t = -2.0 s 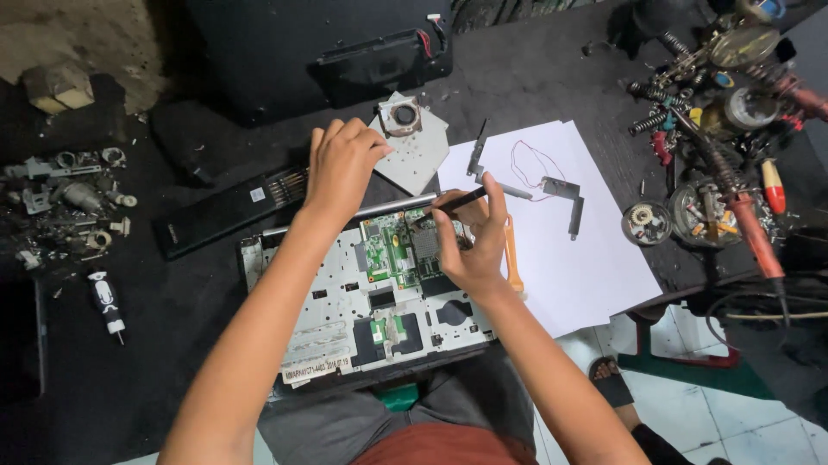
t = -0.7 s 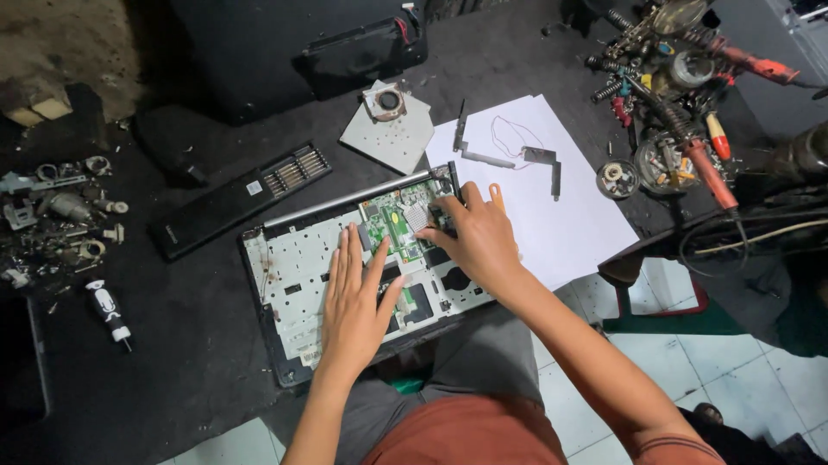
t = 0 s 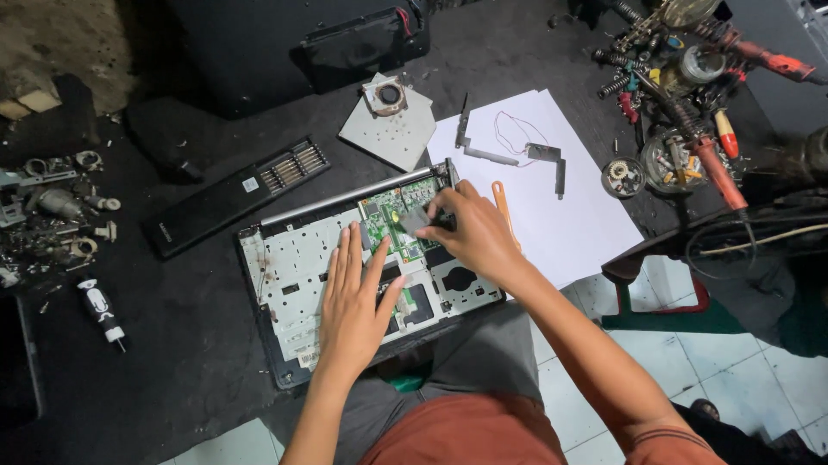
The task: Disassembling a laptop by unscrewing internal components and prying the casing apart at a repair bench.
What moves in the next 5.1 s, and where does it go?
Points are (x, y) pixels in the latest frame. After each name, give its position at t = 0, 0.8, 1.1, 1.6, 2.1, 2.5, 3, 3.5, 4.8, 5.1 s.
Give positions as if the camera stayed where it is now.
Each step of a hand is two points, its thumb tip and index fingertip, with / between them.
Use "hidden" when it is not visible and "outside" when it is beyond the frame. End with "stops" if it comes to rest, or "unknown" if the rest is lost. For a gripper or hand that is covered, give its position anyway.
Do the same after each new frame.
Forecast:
slim black precision screwdriver: hidden hidden (520, 233) (536, 202) (495, 147) (492, 152) (479, 145) (477, 142) (477, 176) (475, 177)
small silver finned heatsink: (415, 221) (525, 196) stops
left hand: (403, 278)/(387, 237) (413, 291)/(398, 238) (412, 306)/(399, 253) (411, 303)/(399, 251) (414, 290)/(405, 242) (415, 286)/(406, 240) (412, 287)/(405, 241) stops
right hand: (419, 233)/(430, 217) (523, 217)/(525, 197) (474, 276)/(492, 230) (525, 218)/(533, 178) (479, 162)/(526, 120) (473, 168)/(514, 131) (464, 157)/(498, 117) (462, 153)/(498, 111) (499, 177)/(499, 170) (501, 176)/(501, 182)

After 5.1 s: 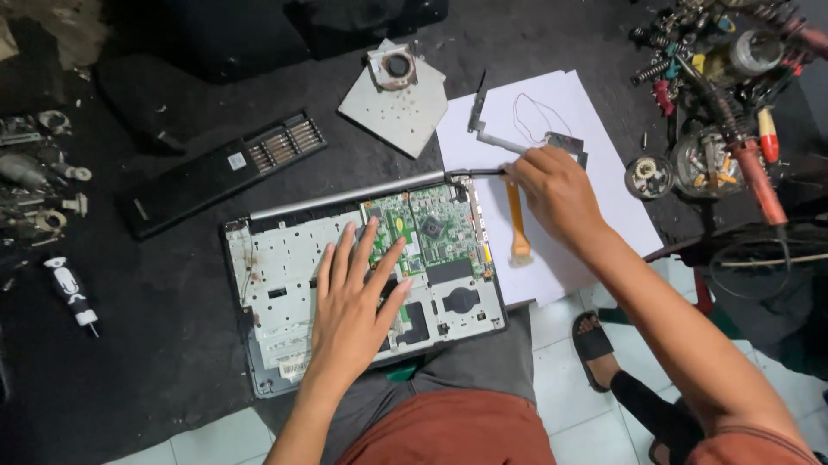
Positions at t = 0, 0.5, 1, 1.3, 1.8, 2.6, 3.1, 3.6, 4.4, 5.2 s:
slim black precision screwdriver: (486, 172) (508, 155) (280, 284) (188, 245) (186, 231) (183, 229) (185, 230) (185, 230) (184, 243) (139, 254)
left hand: (410, 284)/(403, 241) (400, 286)/(393, 244) (301, 291)/(329, 285) (176, 263)/(185, 246) (184, 240)/(187, 228) (186, 242)/(180, 230) (193, 237)/(193, 221) (198, 238)/(199, 221) (187, 246)/(204, 215) (161, 246)/(158, 241)
right hand: (514, 172)/(514, 179) (544, 153)/(546, 156) (327, 308)/(309, 280) (255, 300)/(247, 260) (222, 302)/(240, 301) (192, 298)/(188, 292) (187, 300)/(185, 292) (194, 310)/(191, 299) (200, 310)/(198, 302) (396, 206)/(380, 187)

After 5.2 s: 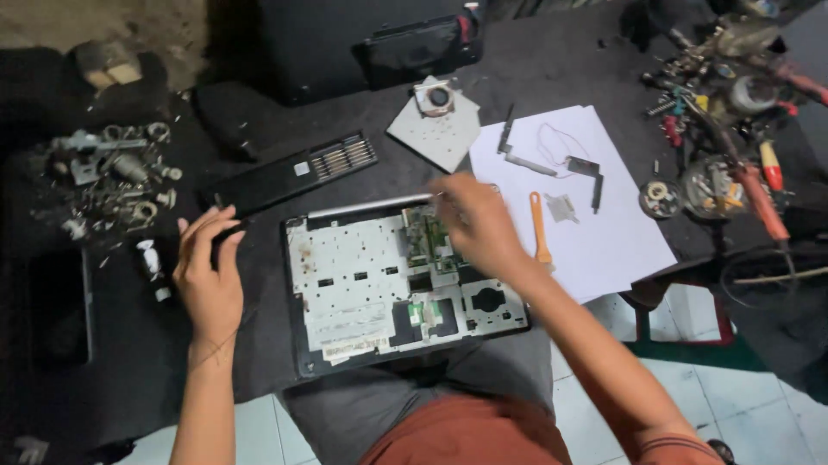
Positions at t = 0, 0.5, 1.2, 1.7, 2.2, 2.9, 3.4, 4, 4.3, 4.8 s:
slim black precision screwdriver: (222, 238) (303, 217) (302, 212) (306, 212) (314, 211) (314, 213) (288, 330) (295, 405) (264, 410) (354, 435)
left hand: (240, 232)/(238, 228) (326, 221)/(328, 205) (325, 210)/(325, 211) (326, 211)/(325, 212) (327, 209)/(331, 213) (337, 213)/(332, 211) (314, 320)/(312, 307) (324, 391)/(292, 362) (283, 391)/(285, 367) (378, 420)/(360, 377)
right hand: (440, 207)/(427, 189) (455, 198)/(455, 192) (459, 182)/(453, 181) (464, 191)/(464, 187) (463, 187)/(463, 185) (471, 197)/(466, 197) (513, 255)/(514, 235) (502, 345)/(529, 303) (502, 345)/(524, 302) (513, 321)/(486, 314)

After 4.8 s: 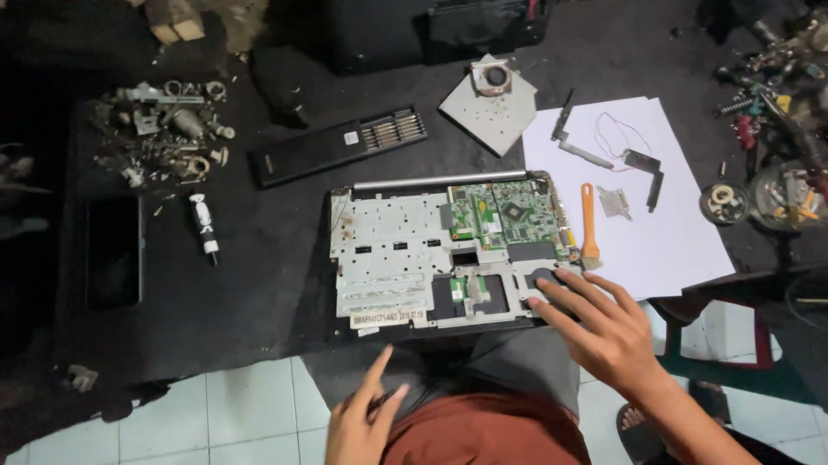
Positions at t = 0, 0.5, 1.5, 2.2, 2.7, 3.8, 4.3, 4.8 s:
opened laptop with exposed motherboard: (450, 256) (448, 239) (446, 236) (444, 255) stops
slim black precision screwdriver: (378, 403) (390, 367) (389, 369) (334, 341) (449, 154) hidden (327, 182) (317, 181)
left hand: (402, 392)/(389, 348) (404, 372)/(393, 324) (405, 369)/(396, 321) (381, 345)/(341, 358) (459, 170)/(437, 177) (473, 167)/(464, 170) (354, 199)/(330, 202) (339, 186)/(321, 199)
right hand: (557, 307)/(530, 297) (579, 236)/(568, 236) (575, 218)/(571, 211) (520, 323)/(528, 301) (518, 165)/(515, 161) (512, 167)/(516, 164) (366, 187)/(368, 175) (361, 178)/(369, 176)

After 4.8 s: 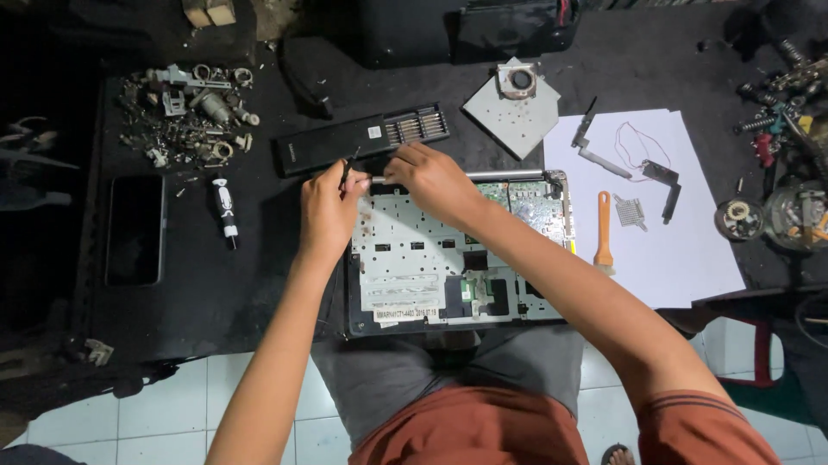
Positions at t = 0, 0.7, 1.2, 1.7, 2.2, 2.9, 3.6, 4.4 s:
slim black precision screwdriver: (345, 176) (348, 179) (376, 146) (543, 146) (532, 156) (424, 160) (411, 160) (354, 163)
left hand: (366, 182)/(349, 193) (357, 181)/(352, 186) (407, 151)/(378, 169) (545, 169)/(533, 168) (539, 174)/(522, 171) (442, 178)/(419, 181) (422, 175)/(404, 178) (377, 177)/(355, 184)
right hand: (387, 175)/(395, 174) (405, 156)/(408, 156) (587, 176)/(581, 167) (564, 181)/(563, 179) (563, 178)/(561, 175) (541, 172)/(542, 171) (482, 175)/(485, 171) (485, 175)/(487, 166)

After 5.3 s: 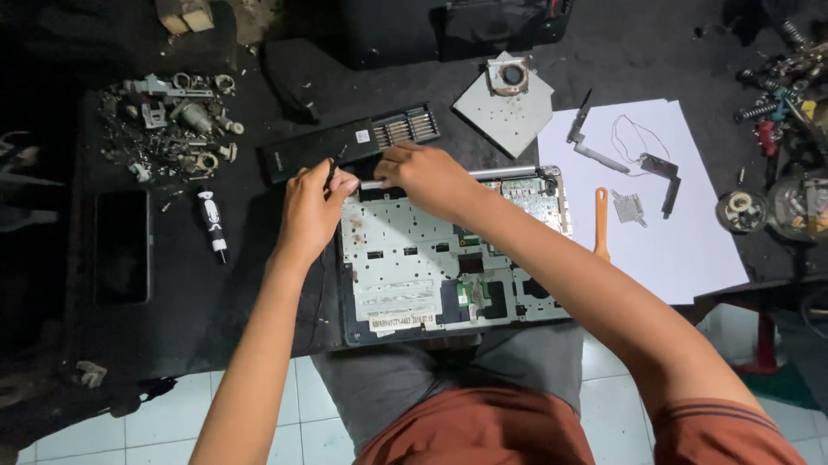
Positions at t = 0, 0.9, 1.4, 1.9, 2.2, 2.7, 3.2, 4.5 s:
slim black precision screwdriver: (331, 174) (334, 184) (367, 172) (618, 210) (583, 182) (565, 171) (578, 164) (568, 167)
left hand: (352, 184)/(330, 194) (361, 198)/(341, 197) (398, 171)/(382, 161) (600, 200)/(607, 183) (536, 171)/(533, 167) (536, 169)/(526, 170) (531, 167)/(525, 171) (527, 171)/(521, 172)
right hand: (387, 184)/(379, 175) (389, 195)/(390, 183) (555, 175)/(557, 167) (627, 226)/(599, 230) (576, 202)/(583, 185) (559, 191)/(569, 165) (605, 167)/(591, 167) (592, 169)/(576, 166)

